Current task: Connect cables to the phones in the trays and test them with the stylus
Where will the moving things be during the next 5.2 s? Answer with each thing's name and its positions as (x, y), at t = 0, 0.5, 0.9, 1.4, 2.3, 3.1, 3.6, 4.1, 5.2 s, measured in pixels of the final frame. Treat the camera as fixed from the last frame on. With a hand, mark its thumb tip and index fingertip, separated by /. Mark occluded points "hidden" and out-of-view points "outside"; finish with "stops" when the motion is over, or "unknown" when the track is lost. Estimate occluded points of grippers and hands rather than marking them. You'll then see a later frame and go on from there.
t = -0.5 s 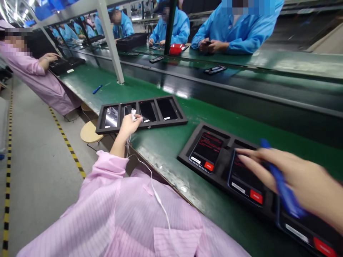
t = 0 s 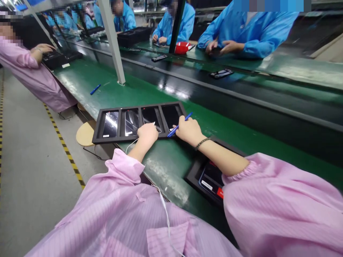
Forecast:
blue stylus pen: (180, 125) (180, 116) (186, 127) (163, 139) (163, 136) (163, 136) (164, 136) (137, 137) (120, 138)
bunch of white cables: (133, 144) (140, 139) (139, 140) (131, 147) (116, 158) (106, 155) (107, 163) (110, 171) (114, 164)
left hand: (154, 131)/(152, 131) (149, 122)/(148, 128) (150, 123)/(149, 131) unknown
right hand: (175, 125)/(180, 122) (179, 116)/(179, 116) (180, 125)/(184, 127) (156, 138)/(158, 135) (156, 137)/(156, 134) (157, 137)/(156, 134) (157, 138)/(156, 133) (129, 140)/(131, 137) (117, 139)/(114, 136)

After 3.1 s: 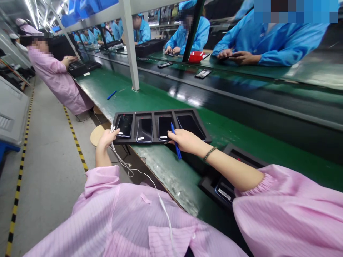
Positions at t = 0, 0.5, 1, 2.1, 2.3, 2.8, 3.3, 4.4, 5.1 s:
blue stylus pen: (176, 141) (177, 141) (150, 140) (133, 141) (134, 142) (154, 133) (153, 136) (156, 136) (153, 166)
bunch of white cables: (119, 156) (119, 163) (120, 171) (124, 164) (123, 167) (121, 167) (136, 172) (136, 173) (141, 167)
left hand: (119, 131)/(113, 136) (113, 139)/(117, 144) (118, 143)/(119, 152) (123, 139)/(125, 147) (118, 140)/(126, 149) (120, 150)/(122, 160) (144, 142)/(145, 150) (133, 144)/(135, 150) (130, 150)/(134, 153)
right hand: (170, 141)/(169, 139) (170, 143)/(168, 138) (142, 142)/(144, 140) (130, 141)/(127, 138) (129, 143)/(128, 138) (147, 136)/(149, 135) (148, 136)/(148, 135) (148, 136)/(152, 138) (146, 169)/(150, 163)

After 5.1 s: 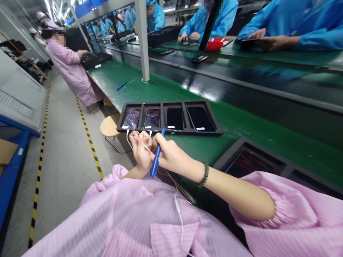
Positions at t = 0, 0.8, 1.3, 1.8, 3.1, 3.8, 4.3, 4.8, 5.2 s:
blue stylus pen: (158, 152) (192, 136) (190, 120) (184, 124) (180, 124) outside outside (251, 200) (248, 202)
bunch of white cables: (146, 148) (153, 154) (156, 160) (154, 159) (150, 151) (150, 157) stops
left hand: (137, 133)/(140, 138) (156, 130)/(160, 130) (181, 148)/(181, 152) (174, 136)/(174, 141) (177, 135)/(173, 137) (241, 201)/(267, 204) (238, 205)/(218, 195) (212, 188)/(207, 195) (214, 186)/(207, 192)
right hand: (151, 155)/(155, 149) (167, 133)/(185, 130) (178, 119)/(190, 118) (184, 125)/(180, 124) (175, 126)/(178, 124) outside outside (245, 193)/(240, 179) (244, 194)/(241, 179)

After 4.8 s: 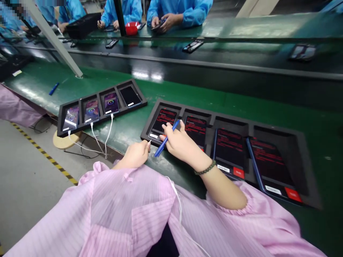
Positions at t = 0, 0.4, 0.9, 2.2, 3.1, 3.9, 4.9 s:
blue stylus pen: (167, 138) (166, 140) (165, 144) (171, 142) hidden (104, 112) (200, 132)
left hand: (147, 144)/(148, 151) (149, 142)/(149, 149) (150, 145)/(150, 153) (89, 105)/(84, 105) (67, 124)/(69, 121) (59, 127)/(68, 121) (127, 177)/(134, 184)
right hand: (162, 136)/(160, 129) (161, 137)/(161, 129) (159, 140)/(159, 135) (164, 141)/(164, 138) unknown

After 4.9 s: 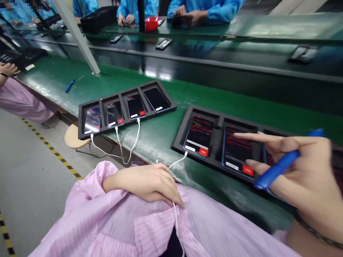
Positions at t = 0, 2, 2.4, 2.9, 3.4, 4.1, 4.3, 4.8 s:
blue stylus pen: (288, 160) outside outside (313, 211) (281, 198) (289, 197) (293, 196) outside
right hand: (239, 160)/(279, 158) (326, 194)/(280, 178) outside/(287, 179) unknown

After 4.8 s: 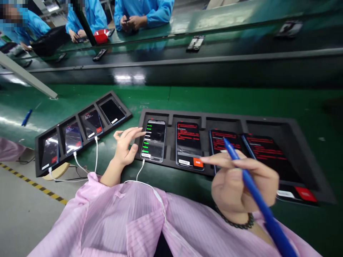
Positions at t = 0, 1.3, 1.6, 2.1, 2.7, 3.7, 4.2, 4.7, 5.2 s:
blue stylus pen: (256, 194) (186, 167) (186, 170) (188, 171) (198, 189) (185, 182) (184, 183) (186, 186) (186, 186)
left hand: (138, 145)/(143, 130) (144, 152)/(146, 154) (144, 152)/(145, 154) (143, 150)/(145, 153) (139, 142)/(145, 140) stops
right hand: (226, 169)/(222, 162) (157, 153)/(162, 165) (158, 154)/(163, 165) (159, 155)/(163, 166) (163, 165)/(166, 173) (159, 165)/(162, 171) (157, 164)/(160, 171) stops

